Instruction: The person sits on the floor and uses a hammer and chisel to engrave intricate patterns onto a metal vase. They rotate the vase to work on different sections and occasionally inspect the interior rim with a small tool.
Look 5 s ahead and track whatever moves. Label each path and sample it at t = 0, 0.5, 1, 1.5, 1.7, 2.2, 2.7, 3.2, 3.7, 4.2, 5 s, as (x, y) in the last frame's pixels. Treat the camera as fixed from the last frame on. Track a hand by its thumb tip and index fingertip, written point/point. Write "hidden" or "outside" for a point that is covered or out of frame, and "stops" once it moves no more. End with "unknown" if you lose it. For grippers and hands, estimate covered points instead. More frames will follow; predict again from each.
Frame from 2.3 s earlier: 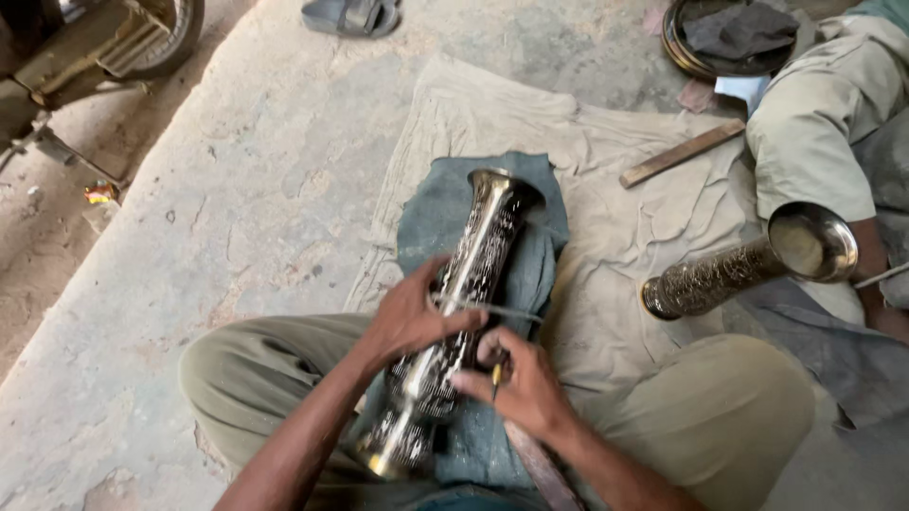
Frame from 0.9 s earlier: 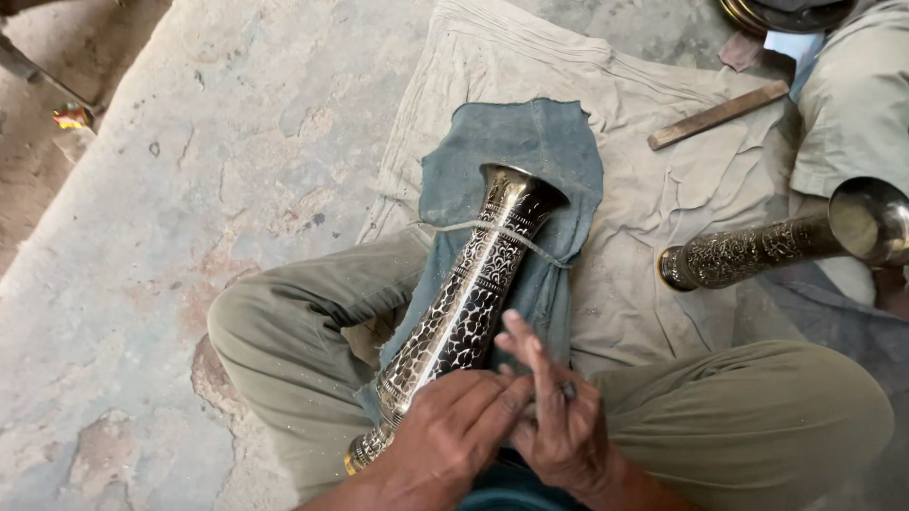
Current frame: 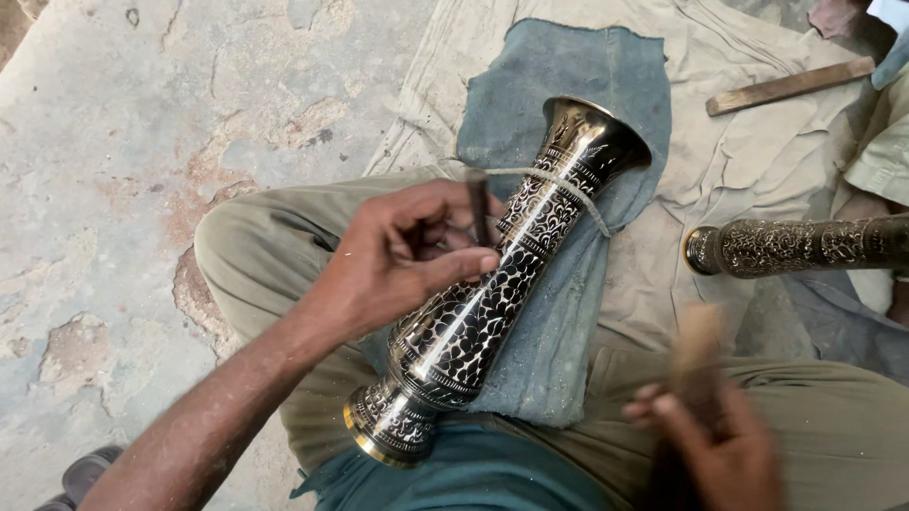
small metal chisel: (480, 213) (551, 208) (542, 207) (550, 205) (551, 207) (544, 201) (544, 206) (547, 208) (550, 216) (583, 215) (596, 237)
dark wooden mallet stick: (690, 397) (723, 277) (822, 209) (747, 161) (699, 191) (786, 131) (686, 191) (774, 134) (684, 209) (813, 248) (742, 301)
left hand: (483, 254)/(495, 219) (534, 254)/(554, 196) (537, 248)/(554, 192) (537, 250)/(550, 197) (536, 250)/(548, 201) (536, 245)/(527, 220) (533, 245)/(545, 196) (532, 251)/(549, 194) (538, 250)/(555, 196) (568, 253)/(572, 213) (577, 266)/(604, 222)
right hand: (664, 412)/(671, 368) (611, 294)/(639, 272) (722, 282)/(749, 252) (758, 246)/(760, 204) (761, 249)/(741, 209) (752, 239)/(764, 194) (735, 259)/(732, 222) (720, 250)/(725, 220) (736, 283)/(738, 263) (718, 319)/(742, 287) (672, 369)/(700, 340)

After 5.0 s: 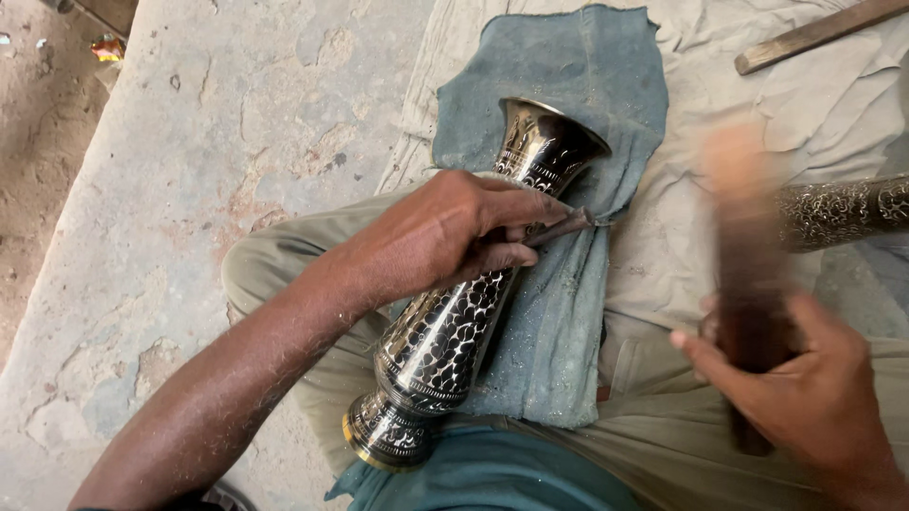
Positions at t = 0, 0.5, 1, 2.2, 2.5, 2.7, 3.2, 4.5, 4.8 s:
small metal chisel: (557, 231) (556, 231) (560, 234) (507, 213) (516, 212) (519, 211) (526, 211) (500, 205) (523, 219)
dark wooden mallet stick: (747, 284) (688, 279) (790, 277) (750, 154) (668, 184) (677, 202) (790, 132) (819, 92) (746, 194)
left hand: (538, 264)/(565, 215) (537, 266)/(568, 213) (539, 262)/(572, 218) (505, 246)/(509, 202) (509, 247)/(519, 192) (511, 247)/(523, 191) (515, 249)/(529, 196) (497, 251)/(506, 198) (506, 262)/(523, 204)
right hand: (689, 363)/(721, 328) (694, 356)/(724, 325) (700, 352)/(734, 308) (741, 278)/(760, 240) (744, 241)/(744, 206) (761, 268)/(746, 227) (735, 263)/(726, 213) (760, 241)/(777, 207) (769, 281)/(759, 234)

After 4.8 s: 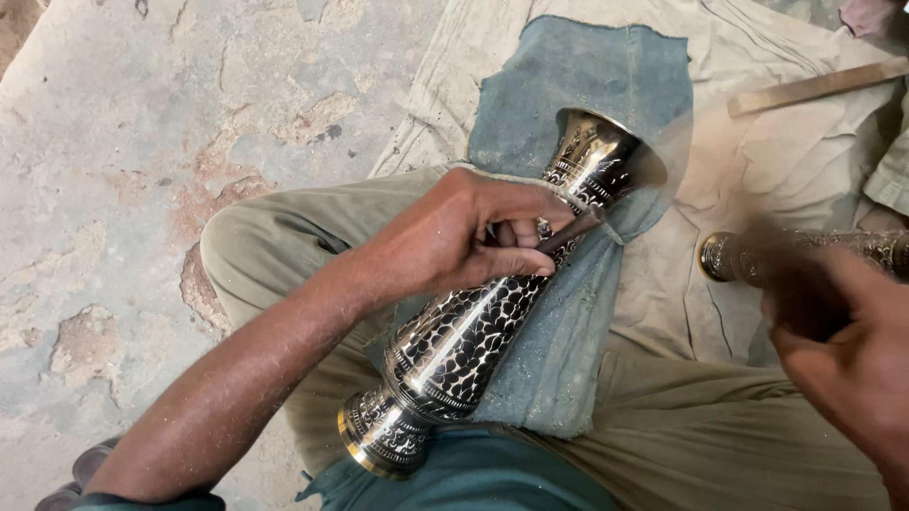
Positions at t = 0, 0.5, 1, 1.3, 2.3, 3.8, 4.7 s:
small metal chisel: (568, 231) (580, 221) (595, 249) (604, 242) (600, 226) (506, 202) (527, 225)
dark wooden mallet stick: (760, 234) (796, 200) (731, 277) (834, 277) (852, 310) (766, 40) (815, 106)
left hand: (546, 273)/(568, 216) (562, 266)/(577, 210) (571, 280)/(606, 230) (581, 281)/(607, 232) (572, 268)/(608, 212) (520, 245)/(516, 192) (521, 269)/(533, 211)
right hand: (769, 319)/(767, 274) (755, 302)/(782, 265) (736, 351)/(751, 311) (726, 351)/(754, 321) (762, 342)/(807, 306) (769, 162)/(748, 123) (832, 196)/(835, 169)

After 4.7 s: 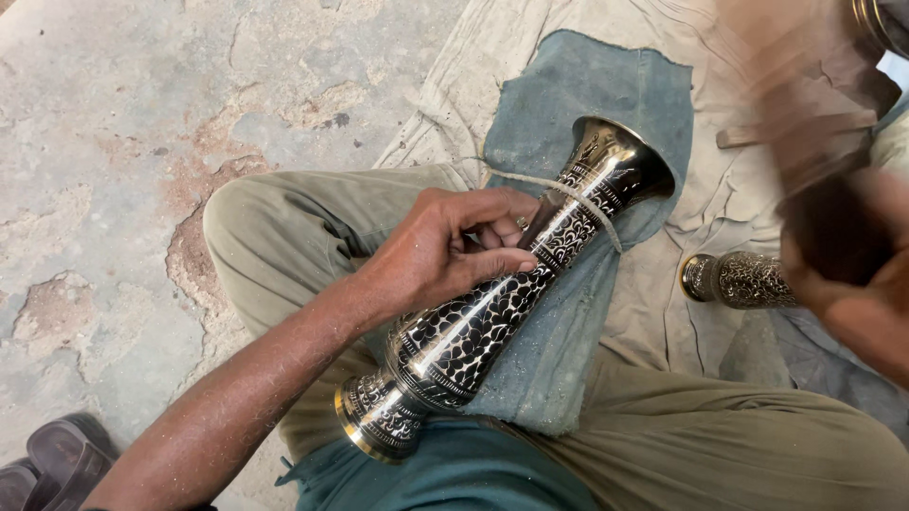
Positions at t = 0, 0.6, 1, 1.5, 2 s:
black engraved metal vase: (497, 291) (497, 291) (507, 299) (514, 300) (514, 300)
small metal chisel: (538, 224) (420, 227) (426, 245) (485, 241) (497, 242)
dark wooden mallet stick: (802, 142) (787, 154) (598, 81) (834, 219) (651, 103)
left hand: (528, 266)/(544, 211) (438, 247)/(434, 213) (447, 255)/(438, 230) (506, 273)/(490, 262) (513, 279)/(502, 250)
right hand: (812, 225)/(816, 202) (680, 227)/(725, 192) (617, 148)/(672, 131) (760, 220)/(792, 205) (757, 195)/(733, 143)

